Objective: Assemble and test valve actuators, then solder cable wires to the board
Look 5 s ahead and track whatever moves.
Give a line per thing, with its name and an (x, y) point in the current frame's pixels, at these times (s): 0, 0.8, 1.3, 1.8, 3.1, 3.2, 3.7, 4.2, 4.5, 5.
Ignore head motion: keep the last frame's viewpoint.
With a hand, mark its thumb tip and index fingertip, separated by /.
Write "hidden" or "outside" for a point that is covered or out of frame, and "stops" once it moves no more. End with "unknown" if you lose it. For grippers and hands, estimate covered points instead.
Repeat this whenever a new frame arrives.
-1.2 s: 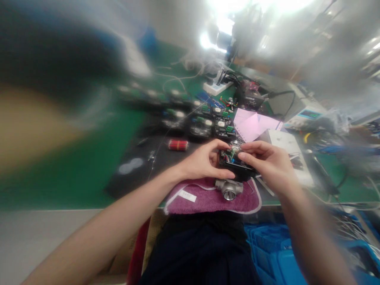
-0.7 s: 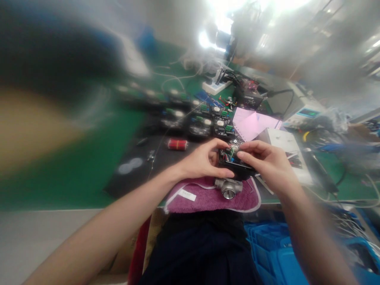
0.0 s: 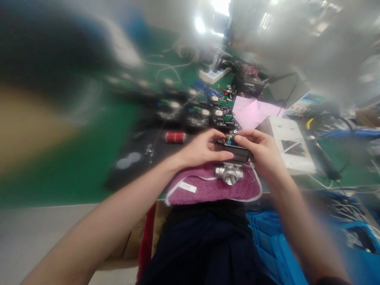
left hand: (233, 157)/(227, 140) (231, 153)/(226, 141) (227, 150)/(224, 140) (229, 149)/(224, 140) (228, 150)/(221, 138) (229, 150)/(222, 139) (226, 151)/(222, 139) (227, 151)/(223, 139) (226, 151)/(222, 139) (231, 155)/(226, 140)

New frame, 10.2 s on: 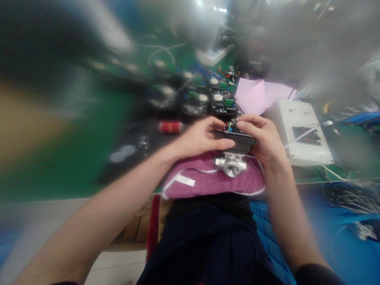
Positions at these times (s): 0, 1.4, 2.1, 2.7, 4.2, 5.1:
left hand: (232, 145)/(227, 129) (232, 145)/(227, 129) (233, 145)/(227, 129) (233, 143)/(227, 129) (235, 142)/(227, 130) (235, 131)/(226, 129)

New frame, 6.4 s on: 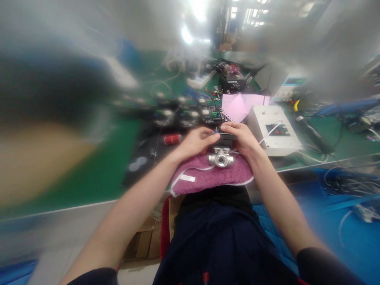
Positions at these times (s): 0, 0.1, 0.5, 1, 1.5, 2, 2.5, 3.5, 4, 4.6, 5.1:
black valve actuator with steel valve: (223, 144) (223, 144) (222, 145) (222, 145) (222, 150) (223, 153) (214, 154) (219, 157) (223, 156) (221, 152) (220, 153)
thin metal hex key: hidden hidden hidden hidden hidden hidden hidden (239, 151) (230, 159) (224, 158) (227, 158)
left hand: (220, 135)/(215, 134) (220, 135)/(215, 134) (221, 137)/(215, 135) (221, 138)/(215, 135) (220, 160)/(217, 135) (221, 174)/(205, 147) (214, 176)/(207, 130) (220, 173)/(206, 138) (221, 174)/(208, 142) (209, 158)/(210, 156) (209, 157)/(209, 155)
right hand: (221, 128)/(223, 127) (222, 128)/(223, 127) (222, 129)/(222, 127) (222, 128)/(222, 127) (233, 148)/(233, 132) (226, 172)/(238, 142) (217, 171)/(233, 151) (241, 153)/(246, 156) (241, 167)/(236, 165) (236, 161)/(231, 158) (243, 162)/(242, 159)

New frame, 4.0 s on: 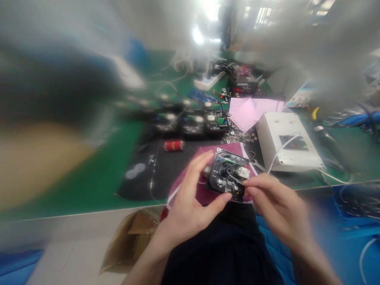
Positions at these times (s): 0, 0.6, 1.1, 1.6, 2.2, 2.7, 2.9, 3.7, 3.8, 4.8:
thin metal hex key: (237, 179) (230, 177) (234, 176) (239, 175) (237, 174) (237, 173) (237, 173) (243, 172) (244, 172) (240, 170)
left hand: (226, 195)/(212, 156) (213, 176)/(213, 174) (212, 175)/(213, 173) (209, 174)/(212, 169) (208, 174)/(211, 168) (209, 177)/(211, 169) (208, 177)/(211, 169) (211, 181)/(213, 172) stops
right hand: (250, 190)/(245, 187) (244, 183)/(238, 178) (254, 183)/(252, 180) (261, 183)/(264, 182) (260, 182)/(262, 184) (258, 180)/(258, 176) (262, 178)/(260, 178) (266, 181)/(267, 172) (262, 174)/(264, 169) (272, 183)/(257, 175)

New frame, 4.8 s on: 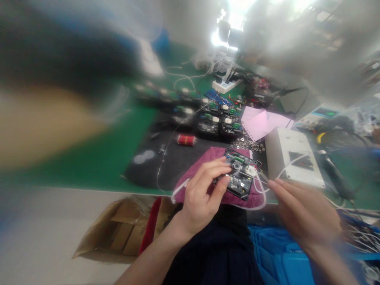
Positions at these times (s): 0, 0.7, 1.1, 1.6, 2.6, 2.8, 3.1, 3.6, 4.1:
thin metal hex key: (251, 176) (247, 176) (250, 177) (250, 176) (250, 176) (253, 178) (282, 153) (294, 137) hidden
left hand: (225, 181)/(231, 172) (223, 181)/(229, 171) (221, 180)/(226, 171) (220, 179)/(226, 171) (221, 182)/(217, 162) (221, 181)/(215, 163) (221, 179)/(215, 163) (216, 182)/(209, 163) (216, 182)/(210, 162)
right hand: (281, 194)/(267, 184) (268, 197)/(269, 190) (283, 205)/(275, 192) (274, 190)/(275, 192) (273, 184)/(275, 193) (281, 190)/(282, 194) (291, 169)/(292, 174) (294, 140)/(290, 140) (298, 138)/(297, 141)

